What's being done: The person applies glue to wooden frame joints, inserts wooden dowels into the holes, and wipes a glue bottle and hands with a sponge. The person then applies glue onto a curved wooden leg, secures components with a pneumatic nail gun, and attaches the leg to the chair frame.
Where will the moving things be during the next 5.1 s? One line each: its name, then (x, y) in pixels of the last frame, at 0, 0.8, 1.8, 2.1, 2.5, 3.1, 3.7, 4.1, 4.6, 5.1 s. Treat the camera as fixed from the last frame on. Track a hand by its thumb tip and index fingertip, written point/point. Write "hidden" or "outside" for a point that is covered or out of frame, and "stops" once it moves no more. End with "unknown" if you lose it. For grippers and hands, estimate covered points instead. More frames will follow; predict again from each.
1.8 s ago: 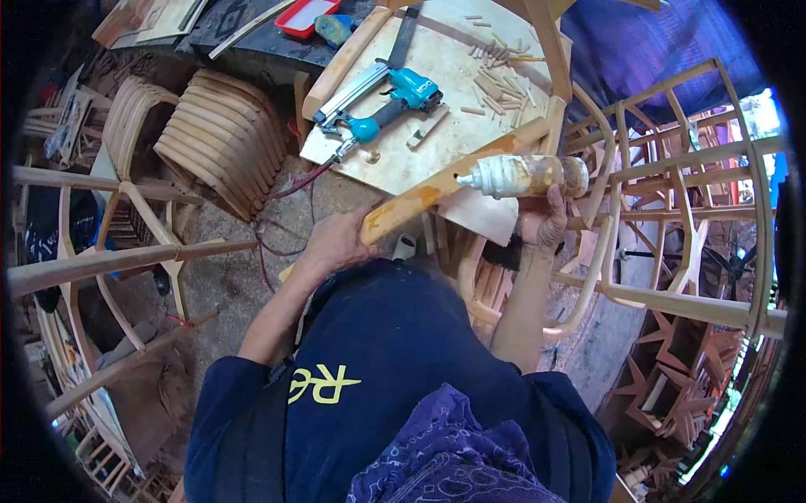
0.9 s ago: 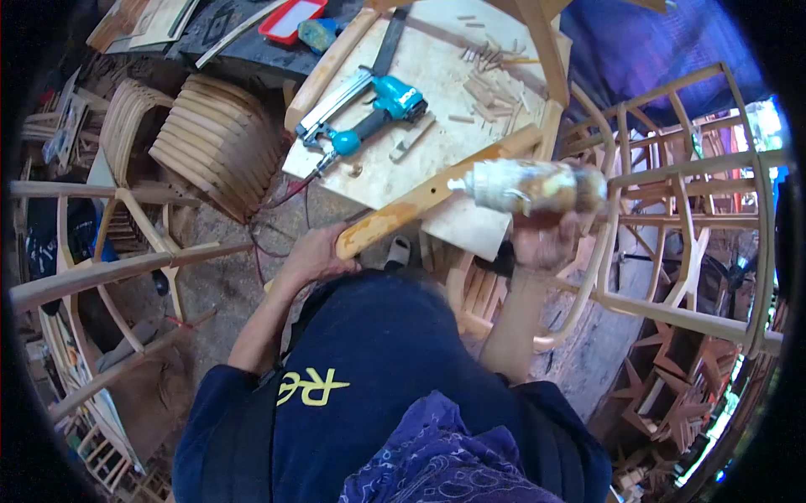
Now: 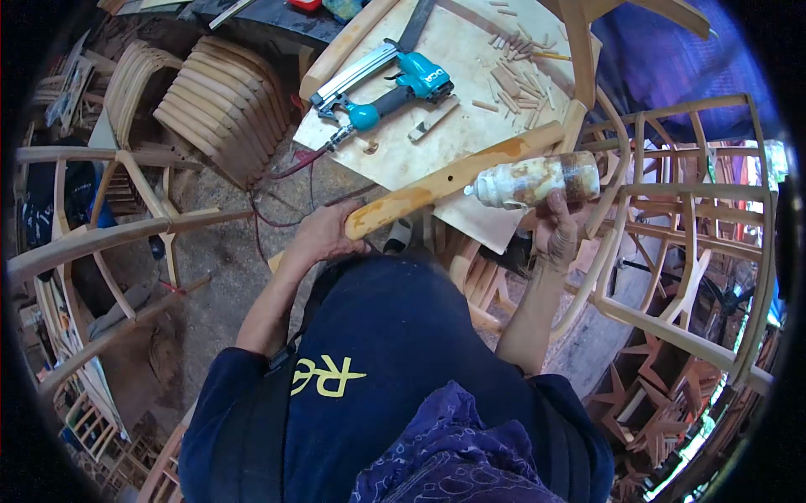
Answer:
curved wooden leg: (451, 177) (445, 185) (443, 182) (443, 182) (444, 182) (442, 181) (448, 177) (448, 171) (446, 169) (412, 177)
glue squeeze bottle: (535, 181) (530, 166) (524, 163) (528, 161) (522, 164) (516, 164) (524, 169) (523, 170) (483, 58) (474, 38)
left hand: (367, 250)/(361, 212) (370, 256)/(361, 216) (367, 253)/(358, 216) (369, 253)/(360, 212) (366, 253)/(361, 214) (367, 252)/(364, 209) (363, 248)/(362, 205) (359, 241)/(360, 199) (354, 234)/(358, 190) (319, 236)/(321, 191)
right hand: (549, 194)/(568, 171) (546, 172)/(564, 153) (541, 166)/(561, 144) (543, 168)/(563, 144) (536, 170)/(558, 147) (528, 171)/(551, 151) (535, 174)/(560, 153) (540, 173)/(560, 155) (494, 44)/(474, 43) (486, 37)/(460, 54)

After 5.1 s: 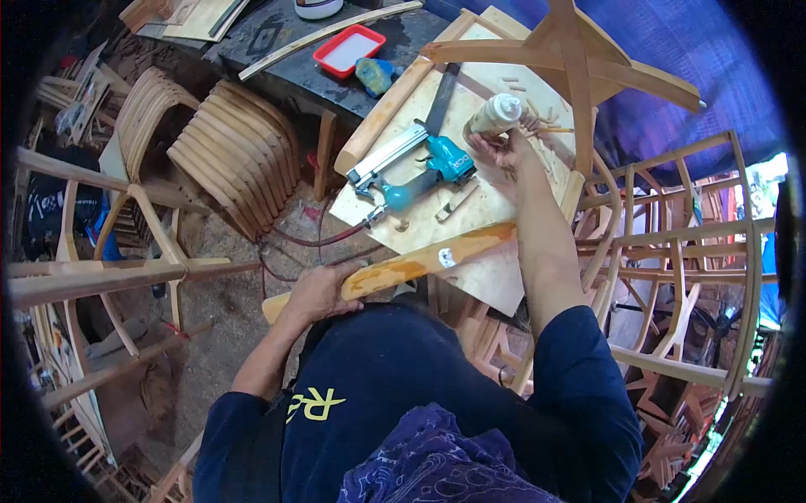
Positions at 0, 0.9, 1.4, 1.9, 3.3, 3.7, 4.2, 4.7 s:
curved wooden leg: (443, 257) (530, 245) (648, 210) (694, 187) (713, 176) stops
left hand: (360, 308)/(361, 265) (425, 287)/(434, 245) (619, 271)/(612, 243) (693, 170)/(687, 133) (667, 89)/(668, 76) (679, 87)/(674, 76) (710, 118)/(721, 118) (717, 113)/(718, 114)
right hand: (502, 118)/(478, 134) (603, 257)/(597, 243) (649, 233)/(646, 212) (712, 177)/(704, 160) (715, 137)/(716, 134) (712, 131)/(715, 123) (714, 131)/(713, 124) (735, 143)/(720, 134)

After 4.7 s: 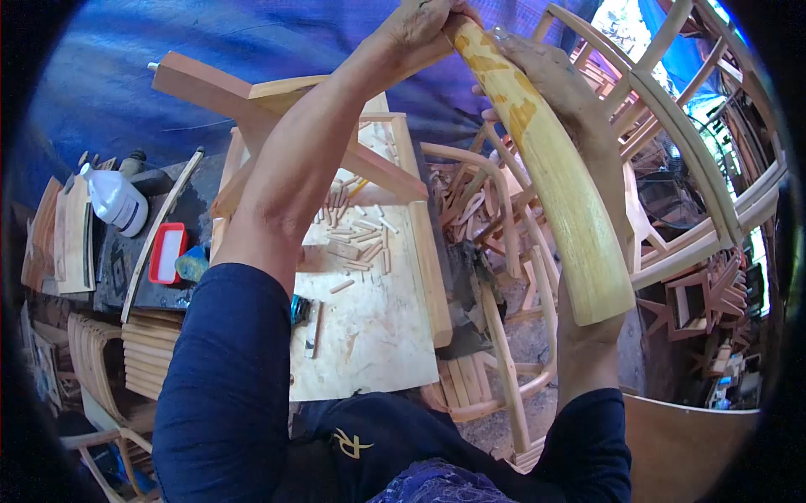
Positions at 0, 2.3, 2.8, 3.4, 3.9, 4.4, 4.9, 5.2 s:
curved wooden leg: (516, 103) hidden (547, 118) (522, 117) (482, 111) (380, 95) (366, 67) (378, 68)
teal pneumatic nail gun: (300, 311) (300, 311) (271, 337) (412, 297) (551, 228) (547, 157) (516, 138) (513, 130)

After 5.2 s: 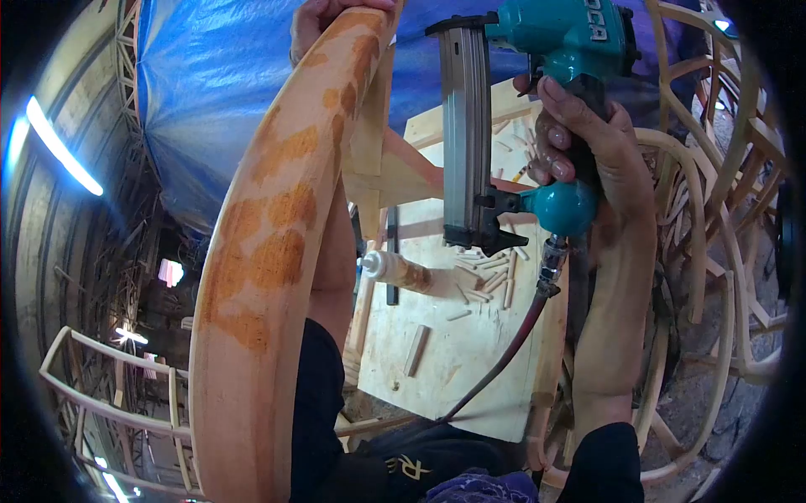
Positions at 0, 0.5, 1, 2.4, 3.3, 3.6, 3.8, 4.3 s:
curved wooden leg: (296, 145) (307, 135) (311, 134) (318, 141) (332, 128) (411, 118) (466, 97) (520, 31)
teal pneumatic nail gun: (531, 111) (516, 96) (506, 88) (511, 98) (536, 129) (642, 201) (751, 296) hidden
left hand: outside/(380, 6) outside/(381, 9) outside/(384, 10) outside/(381, 14) outside/(387, 2) (334, 1)/outside (324, 0)/outside outside
right hand: (544, 88)/(544, 108) (516, 63)/(529, 85) (507, 54)/(512, 73) (508, 67)/(523, 87) (539, 105)/(546, 132) (642, 197)/(639, 202) (726, 397)/(724, 364) unknown

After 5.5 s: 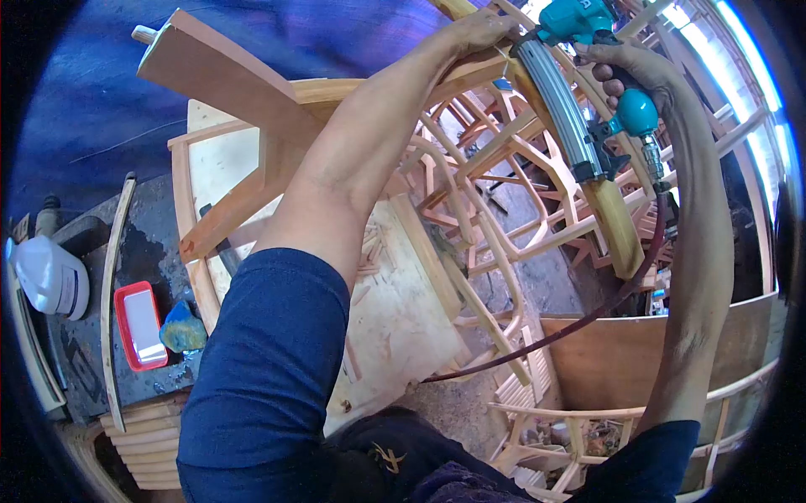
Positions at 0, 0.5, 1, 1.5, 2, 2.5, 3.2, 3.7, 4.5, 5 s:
curved wooden leg: (535, 103) (538, 104) (542, 104) (546, 108) (548, 109) (543, 104) (543, 104) (552, 112) (533, 101) (533, 101)
teal pneumatic nail gun: (587, 86) (586, 82) (589, 81) (584, 81) (584, 78) (582, 69) (581, 71) (654, 179) (438, 341) (418, 327)
left hand: (520, 28)/(515, 43) (519, 28)/(510, 43) (518, 20)/(506, 42) (516, 29)/(510, 37) (517, 25)/(511, 36) (518, 9)/(527, 13) (514, 9)/(527, 18) (515, 10)/(523, 35) (440, 306)/(428, 246) (442, 406)/(437, 387)
right hand: (579, 50)/(582, 60) (573, 45)/(580, 55) (578, 44)/(584, 52) (570, 45)/(582, 56) (568, 43)/(584, 51) (572, 35)/(582, 38) (569, 33)/(581, 37) (668, 180)/(674, 175) (437, 343)/(437, 335) (422, 324)/(418, 302)

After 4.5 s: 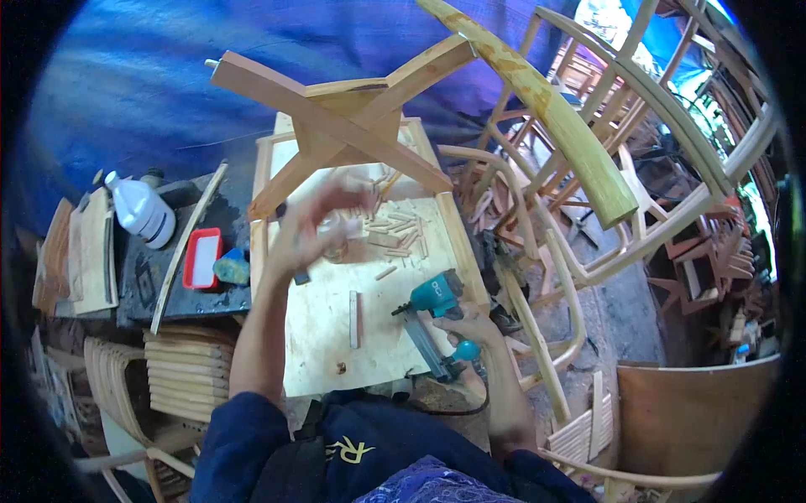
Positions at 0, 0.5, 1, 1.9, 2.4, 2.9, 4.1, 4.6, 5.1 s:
teal pneumatic nail gun: (438, 322) (438, 317) (437, 291) (442, 298) stops
left hand: (363, 223)/(362, 175) (410, 380)/(412, 359) (402, 377)/(397, 361) (378, 386)/(367, 361) (336, 380)/(328, 360) (330, 375)/(322, 355) (273, 349)/(270, 331) (276, 338)/(274, 318) (272, 339)/(270, 319)
right hand: (435, 323)/(441, 318) (440, 313)/(448, 295) (443, 286)/(445, 269) (467, 216)/(479, 167) (480, 96)/(474, 45) (492, 117)/(484, 78) (262, 79)/(271, 67) (444, 70)/(463, 29) (441, 75)/(456, 37)

